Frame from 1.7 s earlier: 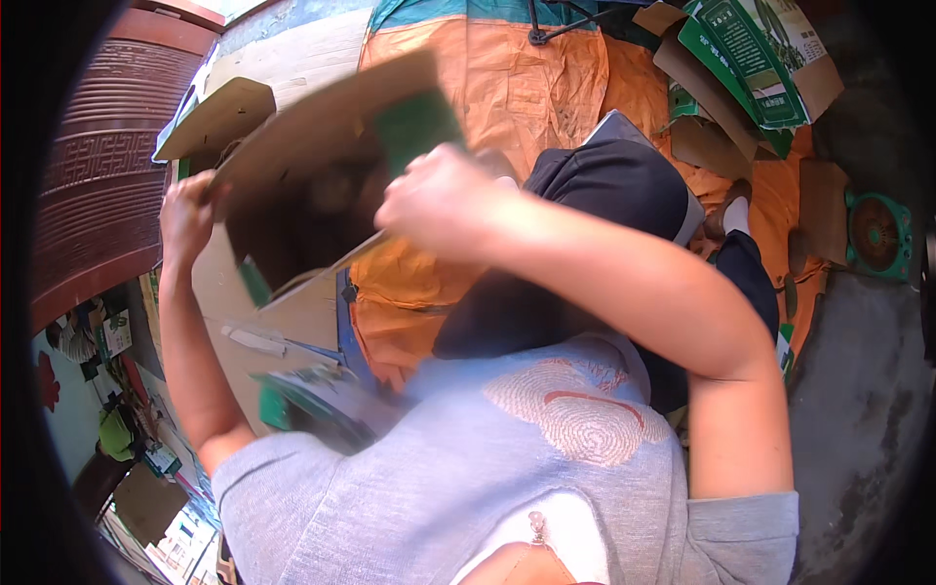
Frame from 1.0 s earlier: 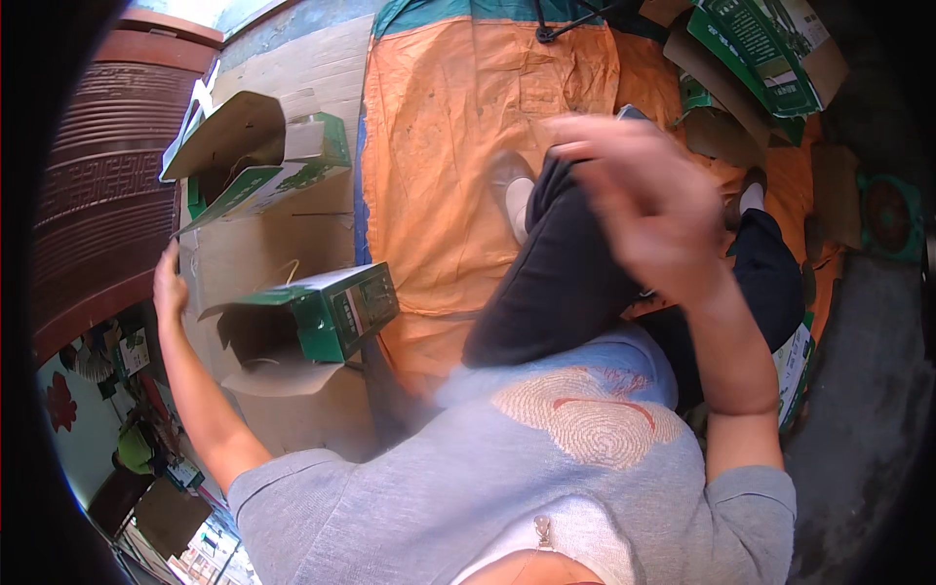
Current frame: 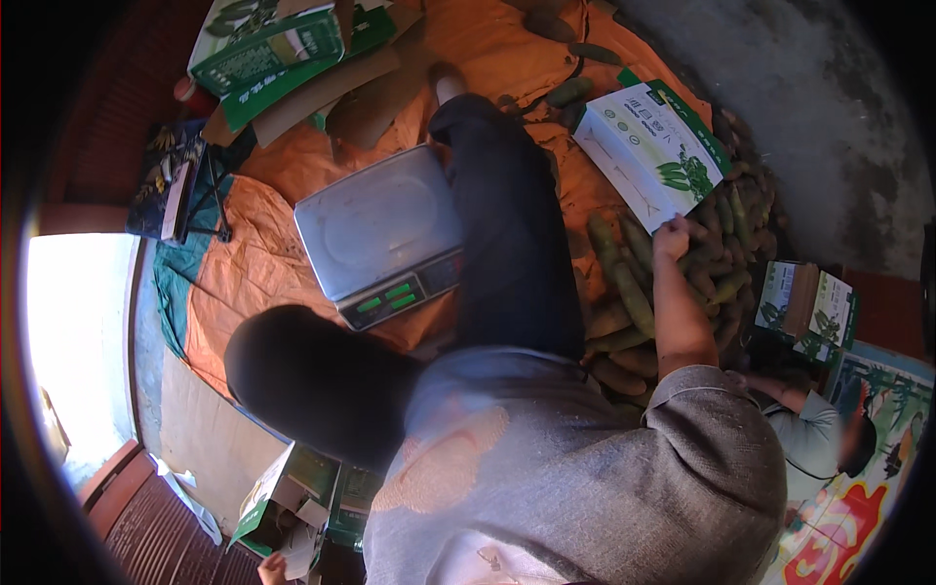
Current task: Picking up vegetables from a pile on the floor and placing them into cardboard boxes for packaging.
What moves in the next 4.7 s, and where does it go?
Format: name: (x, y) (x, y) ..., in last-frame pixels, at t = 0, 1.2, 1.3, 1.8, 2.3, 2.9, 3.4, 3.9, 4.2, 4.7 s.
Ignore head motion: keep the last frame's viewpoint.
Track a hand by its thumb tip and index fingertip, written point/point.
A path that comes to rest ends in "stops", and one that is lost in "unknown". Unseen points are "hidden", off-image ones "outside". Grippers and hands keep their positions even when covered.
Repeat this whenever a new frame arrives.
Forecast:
green and white cardboard box with yellow handles: (652, 151) (616, 187) (616, 171) (641, 9) (288, 207) (336, 242) (344, 237) stops
green and white cardboard box with brown taped bottom: hidden hidden hidden hidden (641, 240) (641, 240) (641, 220) (636, 226) (646, 231) outside
left hand: (262, 536)/(261, 530) (307, 175)/(314, 153) (303, 193)/(309, 167) (229, 239)/(225, 208) (155, 293)/(160, 263) (174, 268)/(168, 242) (176, 253)/(163, 235) (148, 250)/(142, 233) (130, 233)/(127, 214) (124, 240)/(124, 216)
right hand: (669, 220)/(674, 210) (657, 224)/(655, 222) (665, 204)/(669, 198) (749, 71)/(754, 53) (326, 220)/(256, 243) (357, 333)/(333, 313) (651, 157)/(663, 148) (653, 174)/(664, 165) (671, 195)/(684, 188) outside

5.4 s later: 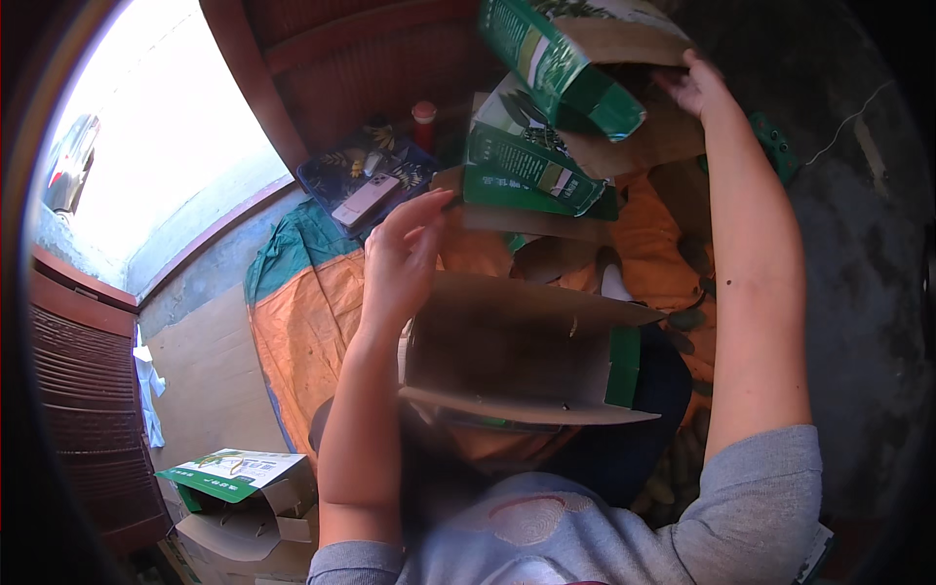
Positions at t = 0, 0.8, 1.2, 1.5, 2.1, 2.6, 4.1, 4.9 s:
green and white cardboard box with brown taped bottom: (592, 66) hidden hidden hidden hidden hidden hidden (583, 148)
green and white radish-print cardboard box: hidden hidden hidden hidden (722, 444) (722, 444) (722, 444) (721, 423)
plump brown radish: hidden hidden hidden hidden hidden (664, 513) (497, 376) (474, 373)
left hand: (437, 215)/(444, 195) (463, 261)/(463, 239) (433, 249)/(429, 229) (452, 247)/(442, 220) (448, 250)/(440, 219) (465, 257)/(456, 227) (479, 293)/(473, 286) (455, 257)/(449, 238)
right hand: (681, 50)/(681, 58) (685, 394)/(682, 384) (611, 486)/(616, 475) (626, 493)/(637, 476) (646, 501)/(668, 479) (669, 504)/(682, 499) (498, 379)/(504, 369) (742, 450)/(746, 454)

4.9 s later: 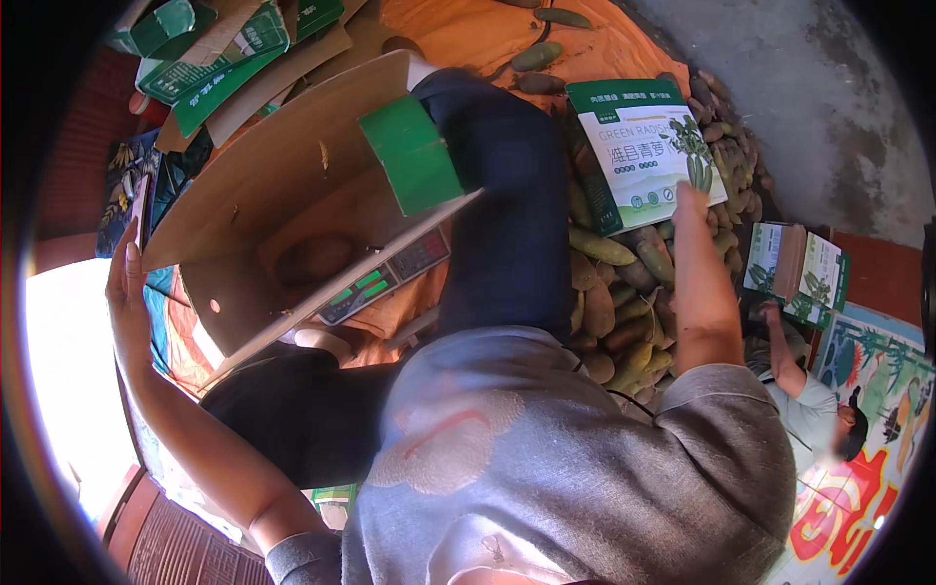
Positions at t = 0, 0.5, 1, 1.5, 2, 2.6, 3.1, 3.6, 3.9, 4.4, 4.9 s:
green and white radish-print cardboard box: (643, 154) (617, 143) (615, 167) (605, 182) (619, 177) (678, 105) hidden hidden hidden hidden hidden
left hand: (134, 237)/(137, 215) (122, 239)/(131, 220) (122, 234)/(129, 217) (125, 235)/(131, 219) (103, 241)/(118, 223) (137, 244)/(136, 220) (120, 260)/(115, 232) (145, 245)/(143, 215) (140, 247)/(136, 216) (142, 248)/(134, 213) (164, 245)/(160, 216)
right hand: (686, 179)/(694, 182) (622, 191)/(631, 172) (688, 228)/(689, 231) (687, 168)/(710, 171) (696, 166)/(710, 167) (746, 70)/(749, 64) unknown

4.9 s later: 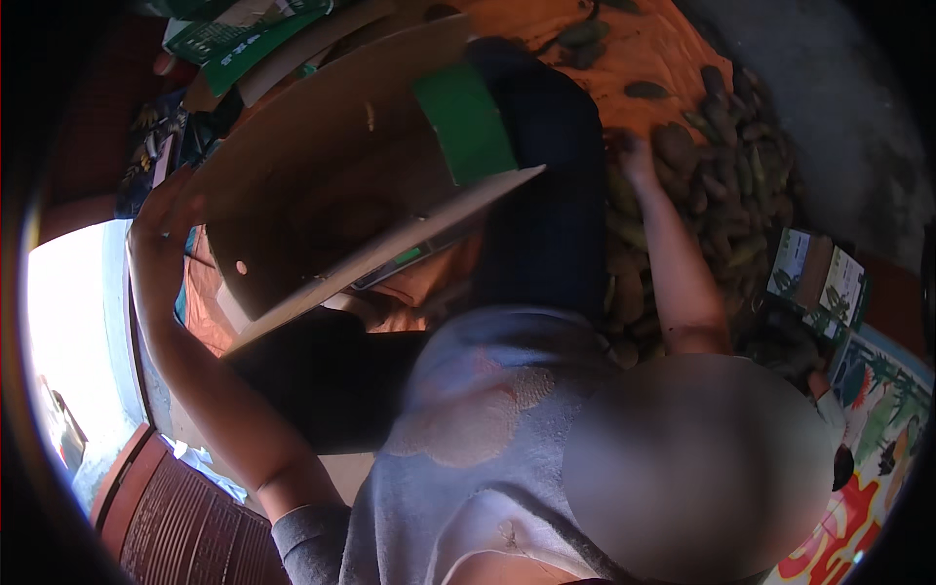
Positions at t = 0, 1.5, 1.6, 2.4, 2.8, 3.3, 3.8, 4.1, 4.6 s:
green and white cardboard box with yellow handles: (351, 190) (351, 190) (351, 190) (342, 210) (345, 202) (346, 189) stops
plump gray-brown radish: hidden (679, 72) (688, 61) (381, 200) (396, 199) (414, 194) stops
small brownish radish: hidden hidden hidden hidden hidden hidden hidden (615, 258) (658, 223)
left hand: (192, 198)/(190, 169) (191, 195)/(187, 174) (192, 189)/(188, 167) (193, 211)/(193, 196) (195, 205)/(195, 190) (199, 201)/(195, 183) (194, 191)/(190, 178) (190, 189)/(185, 180) (198, 190)/(195, 175)
right hand: (612, 140)/(605, 129) (654, 100)/(674, 65) (666, 89)/(689, 49) (407, 199)/(375, 175) (422, 197)/(390, 180) (437, 57)/(408, 16) (598, 182)/(599, 165) (596, 255)/(612, 238) (648, 227)/(653, 208)

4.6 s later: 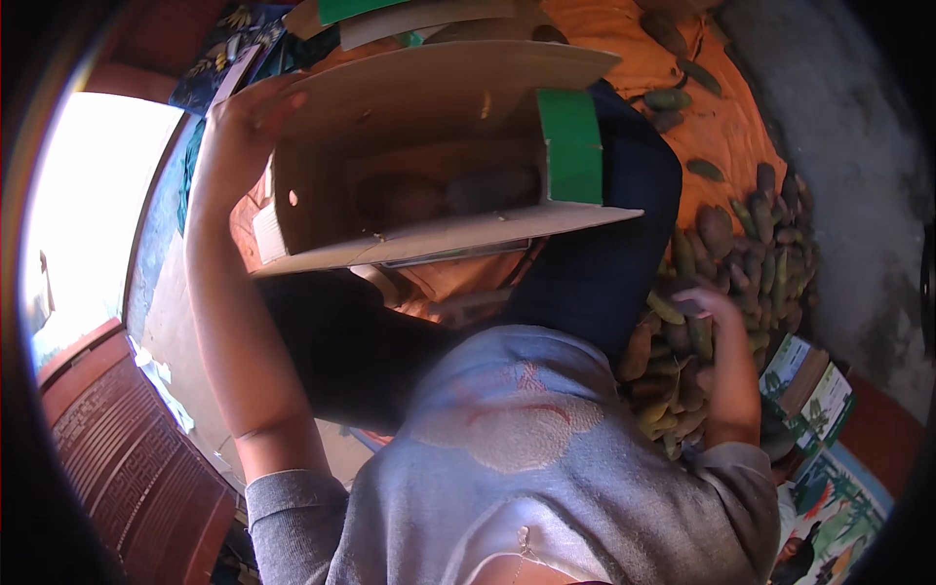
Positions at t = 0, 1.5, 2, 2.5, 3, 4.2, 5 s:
small brownish radish: (687, 297) (408, 157) stops
long green radish: (664, 307) (664, 307) (664, 307) (654, 295) (661, 282) (434, 155) (472, 157)
left hand: (301, 93)/(301, 77) (300, 116)/(298, 100) (271, 86)/(273, 70) (270, 77)/(279, 64) (281, 65)/(288, 47) (294, 99)/(305, 78) (294, 89)/(301, 74)
right hand: (681, 297)/(688, 281) (629, 67)/(613, 24) (663, 270)/(667, 257) (651, 304)/(671, 283) (653, 299)/(671, 282) (473, 161)/(447, 127) (711, 212)/(712, 193)

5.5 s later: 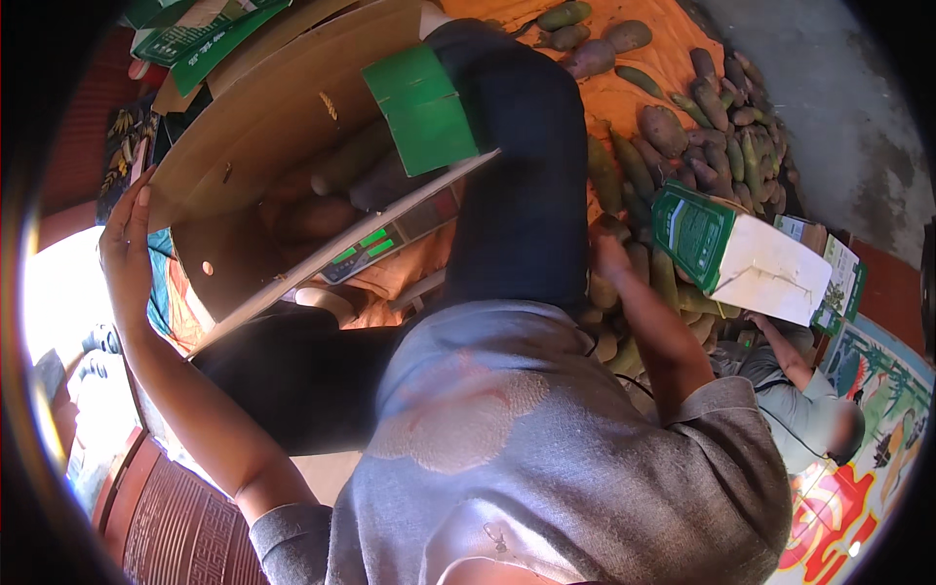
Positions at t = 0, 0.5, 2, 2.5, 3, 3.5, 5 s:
green and white cardboard box with yellow handles: (307, 173) (307, 173) (307, 173) (316, 171) (311, 176) (311, 178) (298, 197)
white radish-print cardboard box with yellow handle: (739, 256) (713, 276) (693, 150) outside outside hidden hidden
left hand: (142, 187)/(147, 171) (142, 186)/(148, 170) (147, 185)/(152, 169) (150, 188)/(154, 171) (152, 189)/(152, 165) (153, 192)/(153, 172) (163, 191)/(157, 168)
right hand: (593, 248)/(592, 241) (755, 209)/(770, 187) (759, 112)/(750, 111) outside outside (643, 115)/(645, 96) (650, 205)/(676, 171)

